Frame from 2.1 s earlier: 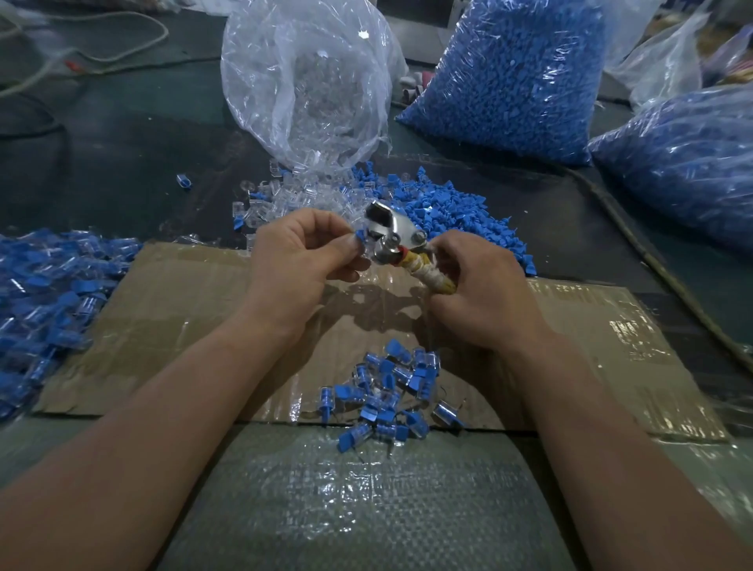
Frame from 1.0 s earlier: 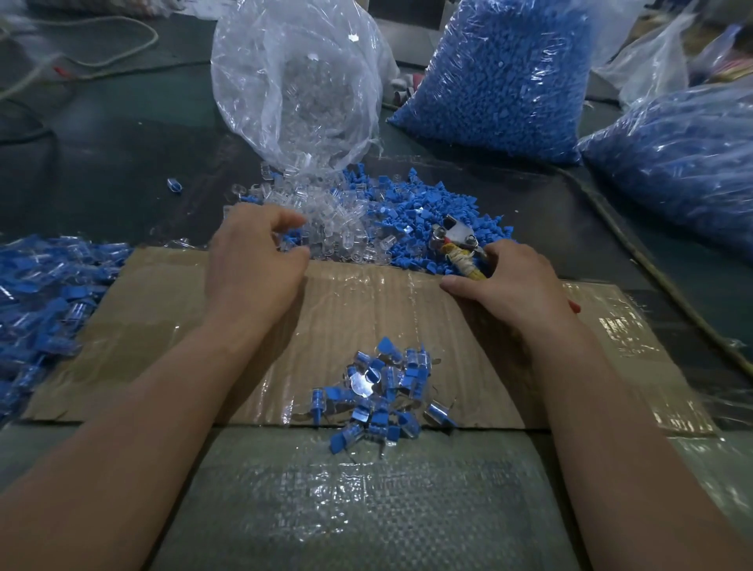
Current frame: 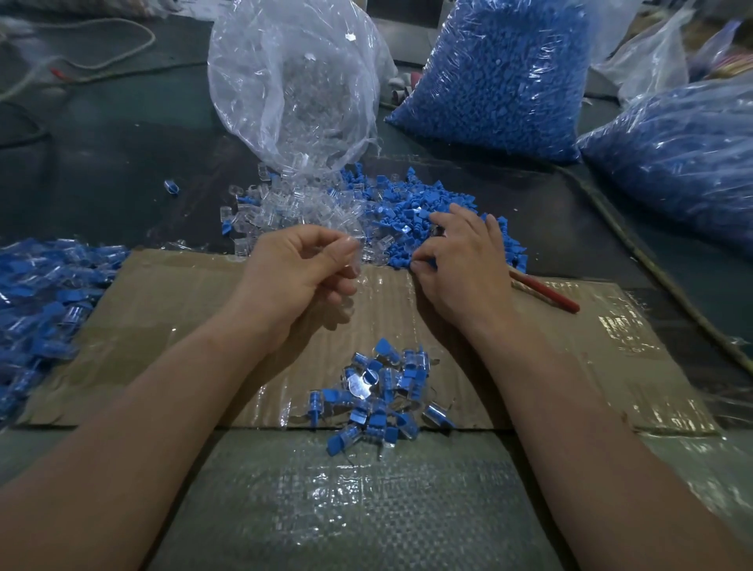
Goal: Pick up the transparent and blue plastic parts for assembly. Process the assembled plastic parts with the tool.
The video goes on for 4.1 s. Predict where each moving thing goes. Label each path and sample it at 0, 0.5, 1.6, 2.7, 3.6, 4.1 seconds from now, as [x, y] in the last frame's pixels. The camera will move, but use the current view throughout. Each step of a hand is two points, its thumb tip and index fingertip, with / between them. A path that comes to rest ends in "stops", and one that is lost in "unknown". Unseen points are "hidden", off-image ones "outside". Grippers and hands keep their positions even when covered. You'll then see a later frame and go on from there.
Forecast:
small clear plastic housing: [356, 241] [363, 247] [360, 267] [371, 267] [375, 267] [372, 275]
small blue plastic insert: hidden [383, 264] [365, 269] [375, 267] [379, 266] [376, 275]
left hand: [356, 247]/[359, 251] [362, 253]/[369, 250] [369, 254]/[365, 260] [367, 270]/[370, 265] [371, 282]/[370, 267] [373, 286]/[370, 278]
right hand: [415, 251]/[412, 255] [380, 259]/[378, 268] [358, 276]/[356, 251] [360, 286]/[363, 258] [371, 277]/[367, 242] [367, 286]/[361, 256]

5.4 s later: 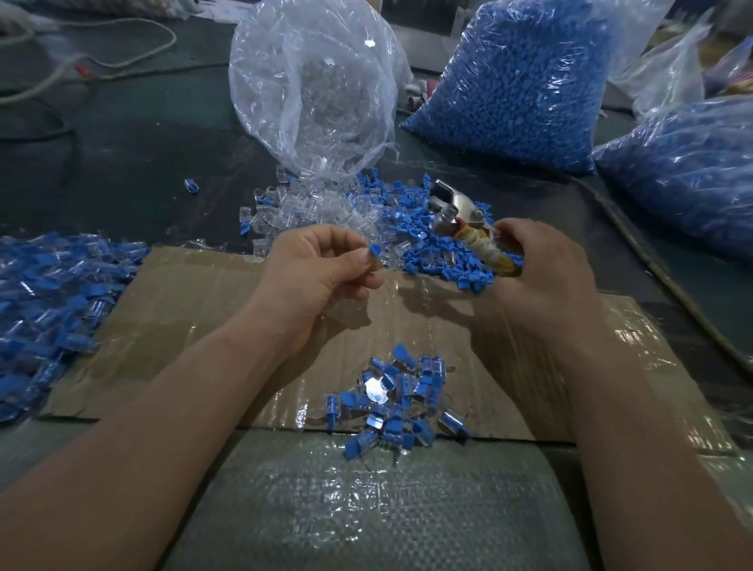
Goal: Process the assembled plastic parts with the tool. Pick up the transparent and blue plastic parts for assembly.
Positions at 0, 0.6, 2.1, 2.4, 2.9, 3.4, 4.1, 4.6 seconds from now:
metal pliers with red and yellow handles: [469, 233] [415, 257] [414, 263] [479, 230] [490, 251] [483, 259] [503, 262] [503, 262]
small clear plastic housing: [373, 253] [364, 239] [365, 241] [399, 281] [404, 306] [409, 331] [409, 331] [402, 349]
small blue plastic insert: [375, 250] [366, 235] [367, 237] [403, 282] [405, 304] [406, 325] [406, 325] [399, 344]
left hand: [371, 259]/[370, 253] [368, 244]/[365, 238] [364, 246]/[365, 241] [396, 280]/[399, 273] [422, 352]/[425, 346] [325, 254]/[328, 217] [313, 250]/[319, 247] [323, 252]/[328, 227]
right hand: [499, 272]/[489, 230] [429, 288]/[431, 248] [425, 298]/[426, 276] [456, 262]/[485, 242] [468, 272]/[508, 249] [463, 273]/[501, 256] [436, 259]/[430, 250] [389, 329]/[384, 333]

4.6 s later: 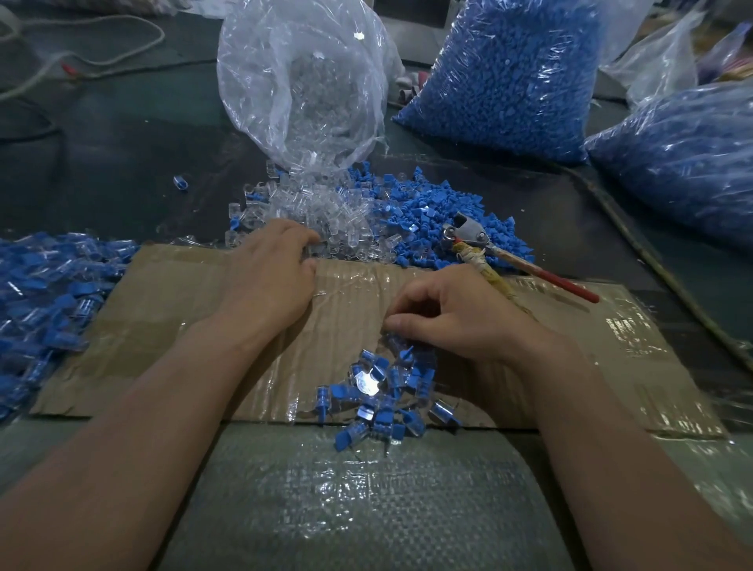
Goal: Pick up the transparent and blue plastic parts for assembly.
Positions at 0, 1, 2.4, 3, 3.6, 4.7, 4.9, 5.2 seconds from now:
small clear plastic housing: hidden [338, 241] [367, 259] [369, 259] [375, 260] [377, 267] stops
left hand: [313, 246]/[318, 222] [348, 259]/[350, 231] [365, 266]/[365, 259] [375, 271]/[373, 256] [380, 271]/[378, 257] [377, 273]/[373, 262] [360, 271]/[373, 261] [361, 271]/[376, 261]
right hand: [380, 322]/[375, 325] [403, 261]/[399, 257] [389, 256]/[386, 248] [382, 263]/[384, 261] [372, 267]/[382, 258] [369, 279]/[367, 243] [375, 276]/[374, 237] [376, 279]/[373, 237]

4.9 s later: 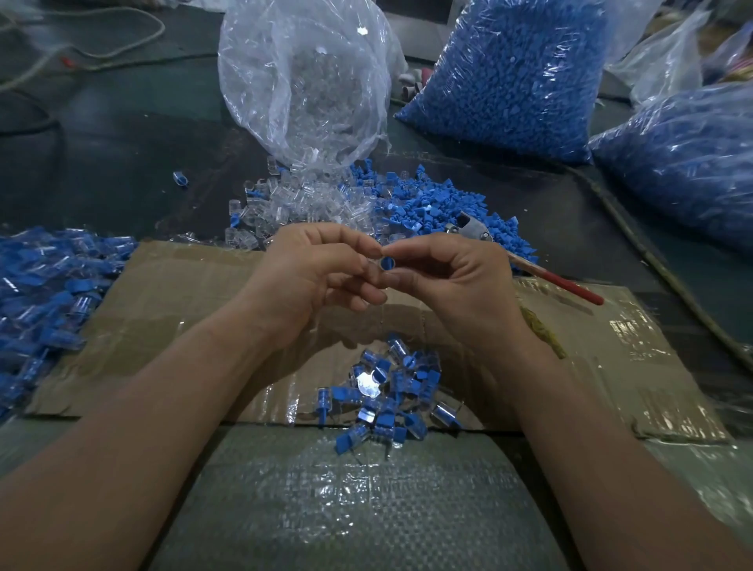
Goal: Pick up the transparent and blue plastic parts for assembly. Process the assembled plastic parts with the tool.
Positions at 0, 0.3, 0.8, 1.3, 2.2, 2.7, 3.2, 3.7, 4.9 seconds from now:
metal pliers with red and yellow handles: [495, 248] [495, 248] [495, 248] [495, 248] [475, 253] [438, 228] [403, 248] [403, 252] [480, 234]
small clear plastic housing: [384, 265] [385, 265] [384, 271] [378, 265] [369, 256] [354, 232] [354, 230] [356, 232] [409, 333]
small blue plastic insert: [388, 264] [388, 263] [388, 271] [382, 264] [371, 253] [357, 229] [355, 227] [356, 228] [413, 335]
left hand: [362, 270]/[376, 261] [364, 271]/[380, 261] [387, 280]/[380, 267] [375, 274]/[372, 265] [369, 265]/[366, 256] [352, 237]/[352, 231] [359, 237]/[355, 228] [356, 239]/[355, 230] [411, 334]/[410, 320]
right hand: [378, 276]/[378, 237] [379, 279]/[377, 237] [379, 286]/[376, 243] [423, 251]/[433, 221] [481, 282]/[501, 257] [464, 265]/[457, 228] [420, 281]/[424, 247] [417, 287]/[417, 263] [458, 260]/[503, 234]

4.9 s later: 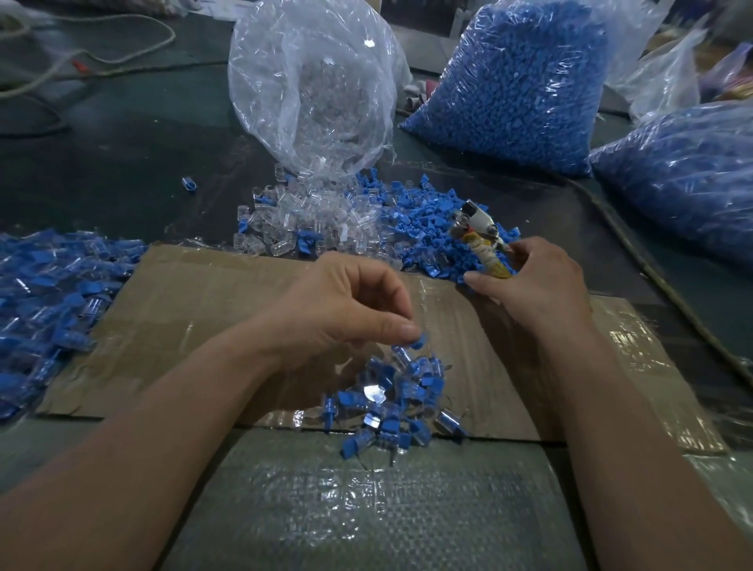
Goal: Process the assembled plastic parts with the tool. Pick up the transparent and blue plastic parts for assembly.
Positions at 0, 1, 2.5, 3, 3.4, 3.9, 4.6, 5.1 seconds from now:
metal pliers with red and yellow handles: [485, 245] [486, 258] [509, 264] stops
small clear plastic housing: hidden hidden [364, 262] [371, 263] [376, 264] [382, 266] [385, 264] [390, 262]
small blue plastic insert: hidden hidden hidden [434, 253] [398, 266] [393, 268] [392, 262] [396, 261]
left hand: [418, 341]/[416, 328] [328, 256]/[337, 238] [370, 262]/[368, 265] [374, 268]/[382, 254] [380, 284]/[386, 251] [388, 290]/[397, 255] [388, 287]/[394, 258] [387, 274]/[400, 261]
right hand: [461, 269]/[505, 244] [467, 271]/[510, 257] [420, 259]/[427, 254] [430, 247]/[430, 246] [398, 263]/[400, 259] [397, 262]/[400, 269] [396, 265]/[394, 270] [392, 269]/[386, 231]

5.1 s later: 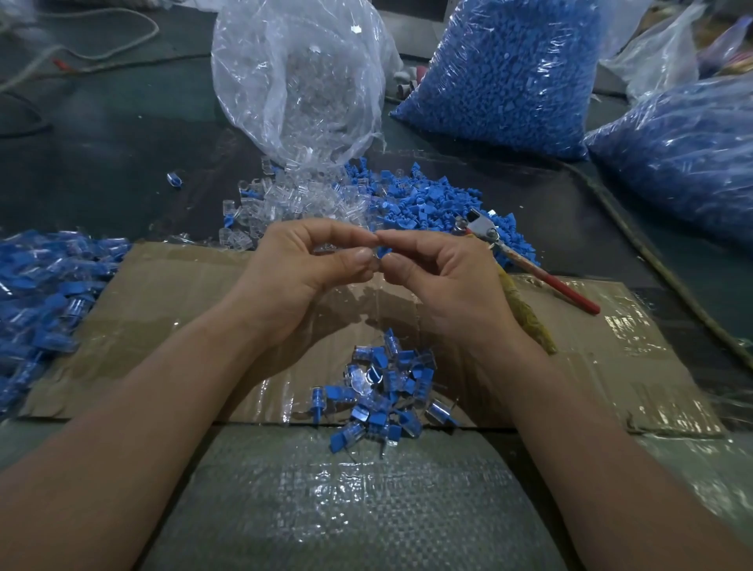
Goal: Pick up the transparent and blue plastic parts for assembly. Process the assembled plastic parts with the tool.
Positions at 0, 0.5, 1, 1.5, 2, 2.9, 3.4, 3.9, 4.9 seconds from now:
metal pliers with red and yellow handles: [497, 251] [497, 251] [497, 251] [497, 251] [497, 251] [485, 250] [468, 212] [404, 246] [397, 255]
small clear plastic housing: [376, 252] [378, 252] [372, 260] [377, 266] [375, 266] [371, 260] [353, 242] [349, 229] [350, 234]
small blue plastic insert: [382, 251] [384, 252] [376, 260] [382, 265] [379, 268] [373, 259] [356, 238] [350, 225] [349, 231]
left hand: [372, 264]/[385, 250] [373, 258]/[377, 249] [372, 269]/[368, 262] [372, 274]/[370, 262] [374, 278]/[371, 271] [369, 268]/[368, 261] [355, 247]/[350, 240] [351, 235]/[351, 228] [351, 238]/[350, 235]
right hand: [379, 259]/[372, 221] [387, 257]/[380, 225] [373, 271]/[369, 234] [378, 273]/[372, 244] [368, 279]/[372, 243] [474, 276]/[505, 257] [483, 253]/[476, 214] [426, 278]/[422, 246] [413, 290]/[412, 274]

